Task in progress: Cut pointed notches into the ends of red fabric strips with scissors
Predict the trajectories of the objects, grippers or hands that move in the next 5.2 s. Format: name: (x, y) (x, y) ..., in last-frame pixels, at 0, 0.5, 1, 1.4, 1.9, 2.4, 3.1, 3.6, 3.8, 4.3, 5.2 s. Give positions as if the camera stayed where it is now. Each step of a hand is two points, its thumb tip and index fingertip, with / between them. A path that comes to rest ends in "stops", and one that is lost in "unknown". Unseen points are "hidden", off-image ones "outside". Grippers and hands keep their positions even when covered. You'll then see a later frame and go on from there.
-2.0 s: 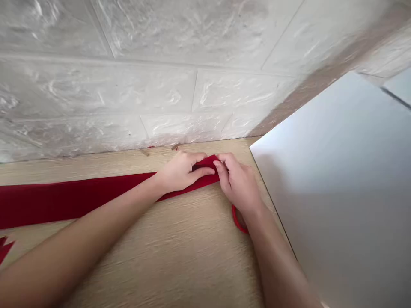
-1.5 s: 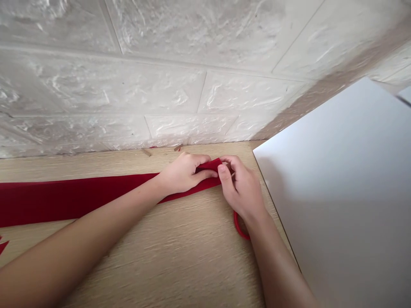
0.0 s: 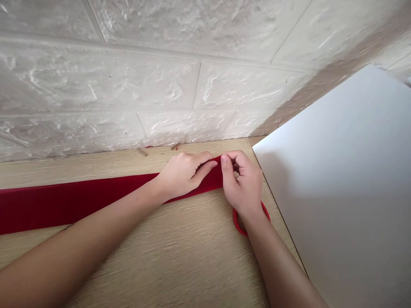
long red fabric strip: (93, 195) (93, 197) (89, 197) (92, 197) (85, 198) (61, 204) (37, 192) (22, 184) outside (11, 176) (22, 176)
red-handled scissors: (238, 221) (238, 221) (238, 221) (238, 221) (243, 200) (258, 184) (252, 173) (241, 178) (202, 205) stops
left hand: (212, 162)/(205, 173) (213, 160)/(203, 173) (211, 159)/(200, 173) (210, 156)/(198, 170) (211, 159)/(203, 166) (208, 138)/(195, 142) (201, 148)/(188, 160) (192, 126)/(175, 143) (183, 111)/(163, 131) (192, 121)/(172, 141) (193, 121)/(171, 140)
right hand: (223, 155)/(219, 164) (230, 150)/(226, 158) (219, 154)/(223, 180) (264, 170)/(268, 194) (239, 206)/(254, 219) (233, 179)/(225, 179) (212, 165)/(211, 168) (231, 165)/(212, 188) (185, 204)/(182, 213) (184, 199)/(182, 213) (184, 194)/(189, 219)

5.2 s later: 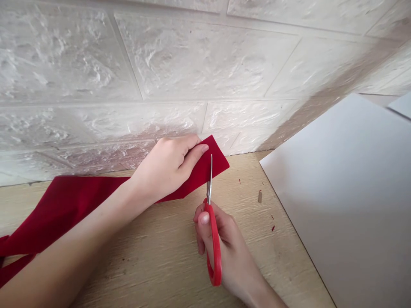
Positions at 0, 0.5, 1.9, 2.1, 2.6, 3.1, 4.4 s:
long red fabric strip: (89, 194) (89, 193) (97, 193) (98, 194) (98, 194) (100, 195) (105, 195)
red-handled scissors: (211, 218) (211, 215) (212, 212) (214, 213) (214, 213) (215, 211) (217, 209)
left hand: (202, 146)/(185, 163) (201, 146)/(185, 162) (203, 152)/(186, 168) (205, 154)/(189, 169) (206, 153)/(189, 169) (207, 156)/(191, 172) (210, 160)/(193, 175)
right hand: (197, 208)/(201, 233) (195, 209)/(202, 235) (197, 206)/(208, 234) (199, 205)/(207, 233) (199, 203)/(208, 232) (199, 203)/(208, 231) (204, 200)/(207, 227)

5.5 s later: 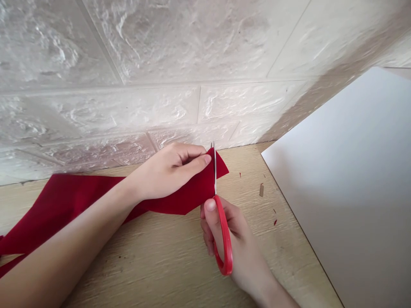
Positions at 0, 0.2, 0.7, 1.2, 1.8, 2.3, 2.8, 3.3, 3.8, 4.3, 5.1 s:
long red fabric strip: (85, 193) (86, 193) (85, 194) (88, 194) (91, 195) (91, 194) (91, 195) (93, 195) stops
red-handled scissors: (218, 207) (219, 207) (216, 206) (215, 205) (217, 204) (215, 201) (218, 201) (220, 199) (218, 198) (219, 198) (226, 189)
left hand: (210, 156)/(191, 176) (210, 156)/(193, 177) (206, 154)/(193, 174) (208, 152)/(202, 166) (211, 155)/(206, 161) (209, 152)/(205, 160) (211, 157)/(207, 163) (212, 159)/(209, 167) (213, 160)/(207, 169) (212, 161)/(208, 169) (211, 157)/(208, 164)
right hand: (198, 199)/(209, 227) (199, 199)/(210, 229) (200, 195)/(209, 227) (199, 196)/(205, 224) (200, 195)/(209, 226) (201, 193)/(214, 227) (201, 193)/(211, 221) (207, 190)/(214, 221) (206, 189)/(213, 219) (205, 189)/(213, 220) (212, 182)/(219, 213)

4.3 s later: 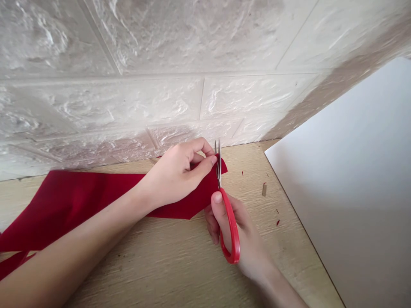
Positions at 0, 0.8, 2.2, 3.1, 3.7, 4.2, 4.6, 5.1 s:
long red fabric strip: (92, 194) (90, 193) (71, 206) (122, 250) (103, 222) (110, 223) (112, 221) (95, 238)
red-handled scissors: (223, 199) (230, 190) (256, 184) stops
left hand: (215, 160)/(210, 167) (214, 155)/(210, 163) (230, 173)/(226, 180) (185, 204)/(189, 189) (228, 270)/(241, 253) (224, 257)/(234, 245) (221, 248)/(228, 247) (214, 215)/(211, 198)
right hand: (208, 189)/(215, 221) (215, 182)/(221, 213) (219, 191)/(216, 200) (283, 173)/(245, 188) (263, 177)/(234, 193) (256, 204)/(255, 206) (251, 206)/(253, 221) (231, 224)/(224, 205)

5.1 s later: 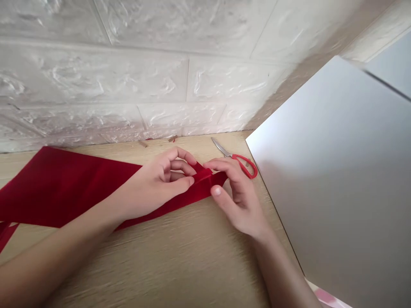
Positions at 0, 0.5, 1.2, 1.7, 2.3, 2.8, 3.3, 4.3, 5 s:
long red fabric strip: (90, 187) (81, 183) (84, 180) (87, 180) (92, 181) (93, 181) (95, 181) (97, 180) (91, 181)
left hand: (197, 178)/(195, 167) (195, 159)/(198, 170) (196, 160)/(193, 177) (197, 162)/(189, 180) (195, 165)/(196, 174) (194, 164)/(193, 176) (192, 165)/(190, 177) (189, 161)/(188, 170) (187, 160)/(185, 172)
right hand: (210, 183)/(205, 170) (198, 169)/(196, 177) (197, 171)/(195, 180) (198, 172)/(196, 182) (198, 174)/(200, 188) (198, 175)/(198, 187) (197, 175)/(197, 187) (197, 178)/(198, 188) (234, 163)/(239, 169)

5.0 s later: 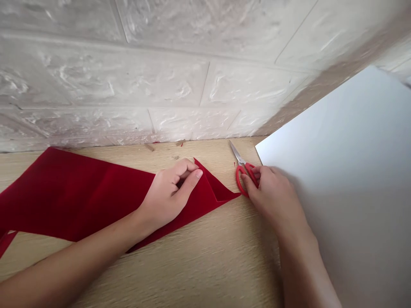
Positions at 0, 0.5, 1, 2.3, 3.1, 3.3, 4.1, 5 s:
long red fabric strip: (96, 193) (81, 191) (88, 185) (97, 186) stops
red-handled scissors: (245, 170) (246, 186) (218, 210) (221, 204) stops
left hand: (199, 170)/(196, 182) (196, 156)/(194, 173) (197, 158)/(197, 175) (202, 165)/(198, 183) stops
right hand: (244, 172)/(249, 178) (237, 193)/(224, 187) (200, 223)/(221, 225) (209, 201)/(212, 220) (209, 200)/(211, 219) (210, 199)/(216, 219) (208, 201)/(211, 220) (210, 201)/(217, 220)

